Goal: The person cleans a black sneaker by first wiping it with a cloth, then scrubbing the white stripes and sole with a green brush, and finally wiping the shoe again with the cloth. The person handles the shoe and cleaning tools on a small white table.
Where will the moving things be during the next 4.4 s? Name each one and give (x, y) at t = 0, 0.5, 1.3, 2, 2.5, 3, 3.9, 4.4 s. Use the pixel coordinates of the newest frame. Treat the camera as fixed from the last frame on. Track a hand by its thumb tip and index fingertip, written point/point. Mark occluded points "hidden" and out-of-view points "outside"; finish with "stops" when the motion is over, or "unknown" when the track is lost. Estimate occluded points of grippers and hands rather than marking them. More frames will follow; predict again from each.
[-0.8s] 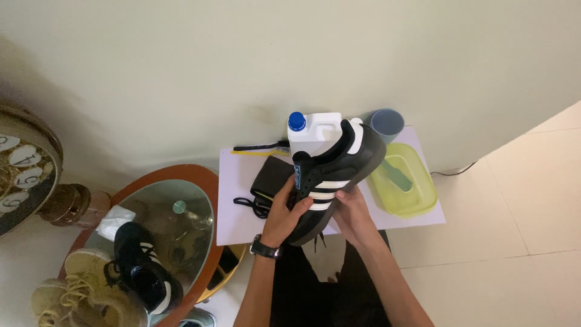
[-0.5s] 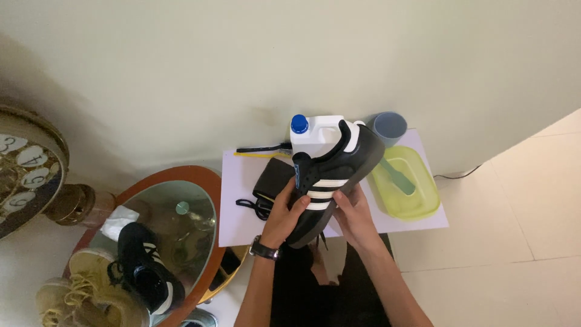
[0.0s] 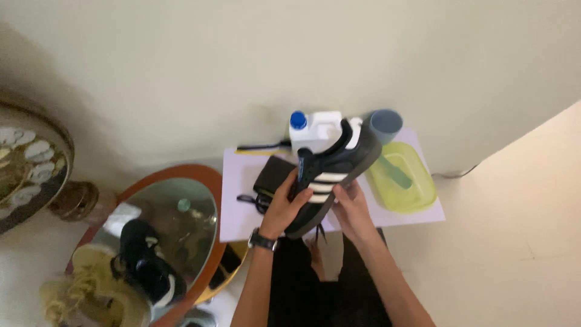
black sneaker with white stripes: (329, 177) (335, 178) (342, 177) (317, 197) (339, 186) (348, 187) (339, 195) (344, 198)
left hand: (315, 186)/(304, 163) (324, 203)/(307, 170) (278, 180)/(272, 164) (248, 166)/(265, 155) (276, 195)/(296, 172) (296, 199)/(300, 181) (281, 198)/(304, 188) (325, 221)/(330, 204)
right hand: (334, 182)/(339, 165) (339, 187)/(344, 168) (368, 174)/(346, 156) (364, 181)/(320, 188) (340, 203)/(345, 168) (340, 197)/(343, 171) (369, 183)/(330, 179) (367, 178)/(328, 182)

